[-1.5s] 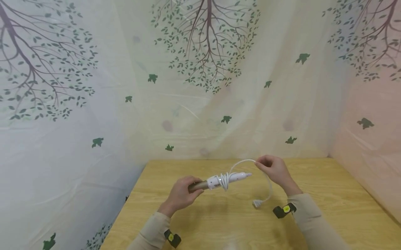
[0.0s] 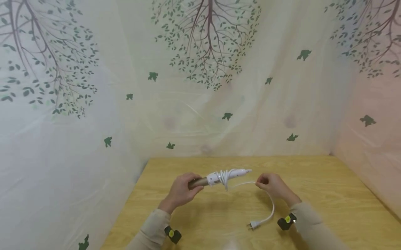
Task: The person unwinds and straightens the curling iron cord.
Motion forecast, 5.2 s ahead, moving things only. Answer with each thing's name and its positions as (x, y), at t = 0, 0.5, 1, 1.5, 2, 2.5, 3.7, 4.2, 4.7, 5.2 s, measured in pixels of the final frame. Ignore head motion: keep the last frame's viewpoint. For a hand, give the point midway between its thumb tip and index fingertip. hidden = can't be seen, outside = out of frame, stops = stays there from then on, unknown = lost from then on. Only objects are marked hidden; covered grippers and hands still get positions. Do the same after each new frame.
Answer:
right hand: (257, 184) (255, 186) (254, 192) (255, 198) (255, 203) (253, 203) (255, 199) (255, 193) (257, 184) (260, 172)

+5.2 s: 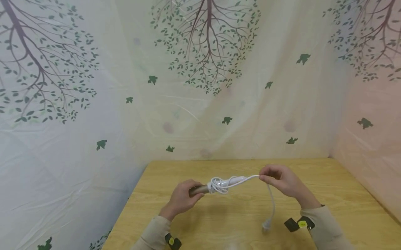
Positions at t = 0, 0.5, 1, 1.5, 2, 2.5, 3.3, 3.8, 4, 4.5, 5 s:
right hand: (261, 178) (263, 168) (265, 162) (267, 162) (268, 169) (269, 176) (269, 184) (269, 189) (269, 190) (269, 192) (265, 190)

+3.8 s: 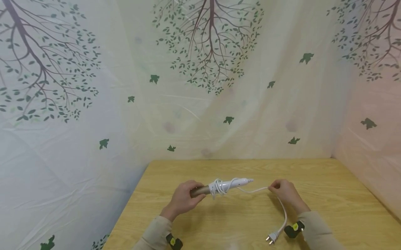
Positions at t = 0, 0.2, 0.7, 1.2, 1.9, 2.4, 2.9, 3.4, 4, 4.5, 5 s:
right hand: (270, 189) (270, 190) (270, 192) (267, 190) (249, 187) (236, 190) (231, 190) (230, 193) (233, 200) (239, 207) (242, 209)

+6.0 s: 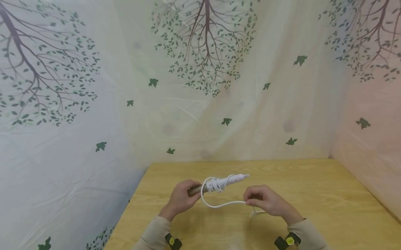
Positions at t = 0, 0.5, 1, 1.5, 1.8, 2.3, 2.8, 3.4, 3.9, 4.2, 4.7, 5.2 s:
right hand: (246, 202) (250, 192) (254, 176) (258, 167) (258, 165) (259, 164) (262, 167) (262, 172) (263, 177) (262, 178) (265, 185) (265, 189)

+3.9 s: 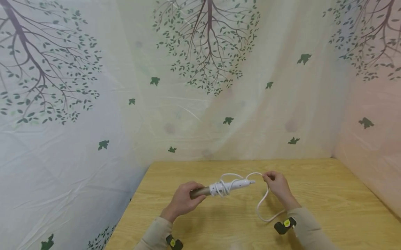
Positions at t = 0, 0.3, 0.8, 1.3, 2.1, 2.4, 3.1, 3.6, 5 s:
white curling iron with cord: (222, 187) (223, 186) (220, 183) (220, 182) (216, 175) (215, 175) (216, 176) (216, 178) (218, 180)
left hand: (207, 193) (207, 192) (205, 190) (205, 188) (200, 183) (200, 183) (201, 185) (201, 186) (203, 187)
right hand: (264, 177) (264, 177) (267, 184) (266, 188) (262, 200) (260, 204) (257, 212) (256, 213) (251, 194)

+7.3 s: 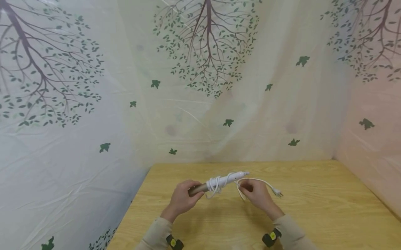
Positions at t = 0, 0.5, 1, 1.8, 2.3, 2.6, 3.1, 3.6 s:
right hand: (240, 188) (244, 195) (247, 203) (252, 211) (256, 208) (257, 204) (259, 195) (257, 185)

